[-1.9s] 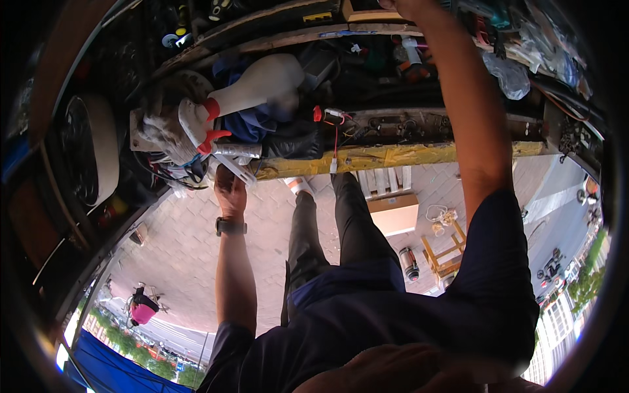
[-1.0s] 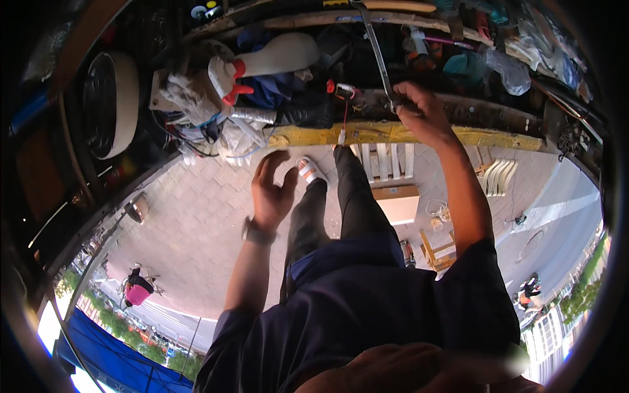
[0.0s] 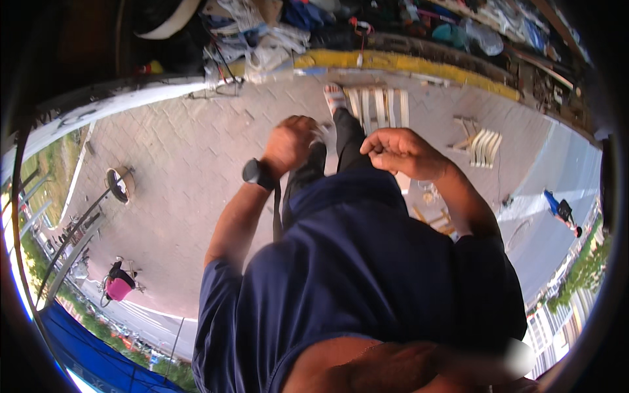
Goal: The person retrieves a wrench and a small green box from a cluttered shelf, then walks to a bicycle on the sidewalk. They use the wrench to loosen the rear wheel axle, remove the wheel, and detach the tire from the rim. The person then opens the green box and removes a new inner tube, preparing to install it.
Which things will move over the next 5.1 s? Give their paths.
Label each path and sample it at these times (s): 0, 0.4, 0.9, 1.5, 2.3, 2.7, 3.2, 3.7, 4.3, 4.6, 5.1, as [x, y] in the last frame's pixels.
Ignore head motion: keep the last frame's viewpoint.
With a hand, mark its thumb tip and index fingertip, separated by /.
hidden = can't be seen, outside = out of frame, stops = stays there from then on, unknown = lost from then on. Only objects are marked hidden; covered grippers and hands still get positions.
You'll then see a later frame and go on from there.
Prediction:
silver offset ring wrench: [320, 132] [237, 180] [242, 183] outside hidden hidden hidden hidden hidden hidden hidden
left hand: [313, 137]/[313, 132] [241, 179]/[240, 187] [248, 184]/[250, 189] outside unknown
right hand: [375, 160]/[364, 154] [366, 198]/[360, 191] [405, 82]/[400, 70] unknown

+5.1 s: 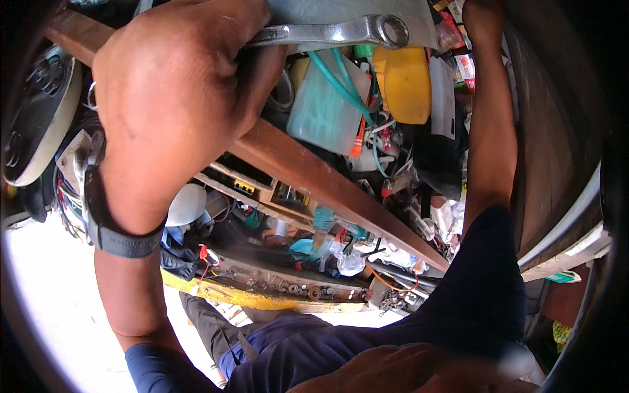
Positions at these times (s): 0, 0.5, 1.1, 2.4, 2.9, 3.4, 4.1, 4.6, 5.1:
silver offset ring wrench: [270, 35] [272, 26] hidden [298, 42] [274, 31] [281, 47] [270, 53] [264, 46] [253, 39]
small green inner tube box: hidden [464, 50] [457, 72] [457, 58] [489, 31] outside hidden hidden hidden
left hand: [263, 48]/[257, 27] [282, 40]/[255, 18] [274, 36]/[249, 7] [276, 34]/[226, 45] [278, 46]/[258, 30] [253, 60]/[247, 39] [237, 65]/[245, 34] [242, 54]/[245, 33] [241, 49]/[247, 23]
right hand: outside [483, 42]/[476, 36] [492, 55]/[488, 41] [476, 78]/[479, 60] [479, 43]/[504, 45] outside outside outside [467, 76]/[479, 78]

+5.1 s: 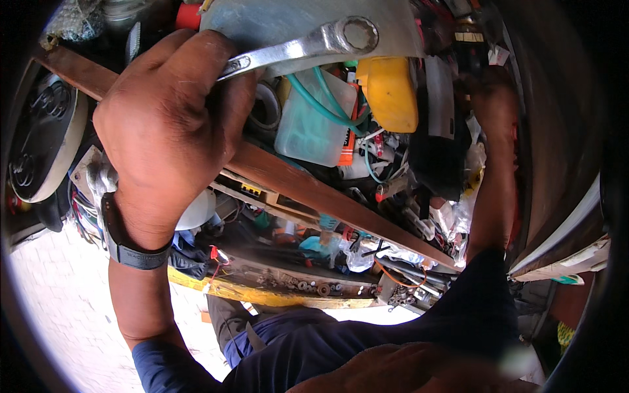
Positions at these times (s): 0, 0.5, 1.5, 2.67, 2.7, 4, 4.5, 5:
silver offset ring wrench: [238, 65] [225, 56] [237, 61] [278, 90] [278, 90] [284, 88] [285, 89] [290, 86]
left hand: [228, 74]/[229, 51] [239, 72]/[228, 52] [236, 72]/[228, 54] [245, 108]/[230, 84] [246, 109]/[231, 85] [249, 110]/[229, 92] [244, 107]/[235, 86] [244, 111]/[238, 88]
right hand: [469, 73]/[481, 75] [470, 100]/[481, 95] [437, 2]/outside outside outside outside outside outside

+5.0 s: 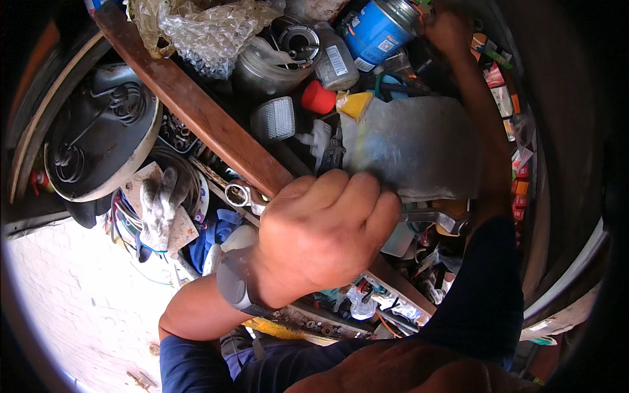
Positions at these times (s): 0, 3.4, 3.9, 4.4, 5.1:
silver offset ring wrench: [407, 216] hidden hidden hidden [392, 269]
right hand: [423, 12]/[437, 8] [491, 367]/[513, 364] [478, 344]/[502, 340] [484, 259]/[498, 246] [481, 189]/[485, 183]

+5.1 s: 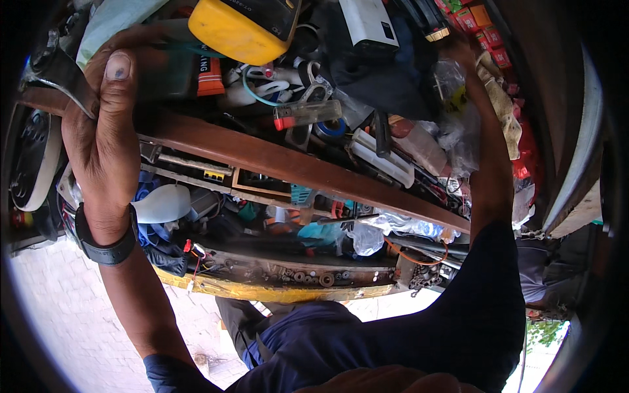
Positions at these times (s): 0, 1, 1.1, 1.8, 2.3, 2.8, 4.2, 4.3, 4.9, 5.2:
silver offset ring wrench: [79, 98] [105, 104] [110, 107] [126, 112] [135, 88] [53, 115] outside outside outside [127, 390]
small green inner tube box: hidden hidden hidden outside [461, 15] [474, 57] [119, 391] [131, 389] [145, 391] [120, 381]
left hand: [128, 62]/[152, 42] [140, 71]/[149, 54] [141, 71]/[148, 55] [142, 73]/[151, 65] [154, 70]/[148, 54] [71, 94]/[109, 63] outside outside/[139, 392] outside [120, 385]/[130, 387]
right hand: [436, 43]/[439, 38] [444, 9]/[458, 8] [440, 9]/[452, 1] [448, 8]/outside [480, 25]/[483, 16] [492, 83]/[490, 62] [96, 351]/[94, 335] [96, 326]/[97, 311] [38, 283]/[37, 277] unknown

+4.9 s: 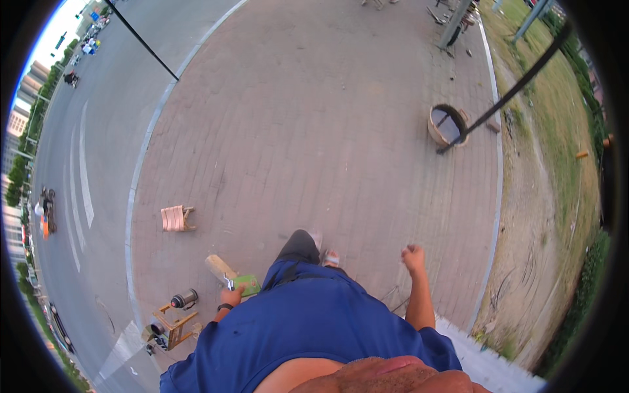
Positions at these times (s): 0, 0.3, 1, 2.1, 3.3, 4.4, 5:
silver offset ring wrench: [231, 285] [247, 236] [265, 81] outside outside outside outside
small green inner tube box: [246, 285] [260, 235] [277, 80] outside outside outside outside
left hand: [243, 287]/[237, 290] [256, 238]/[249, 246] [276, 79]/[268, 87] outside outside outside outside
right hand: [404, 251]/[406, 247] [403, 184]/[406, 182] [394, 101]/[395, 104] [355, 2]/[358, 5] outside outside outside

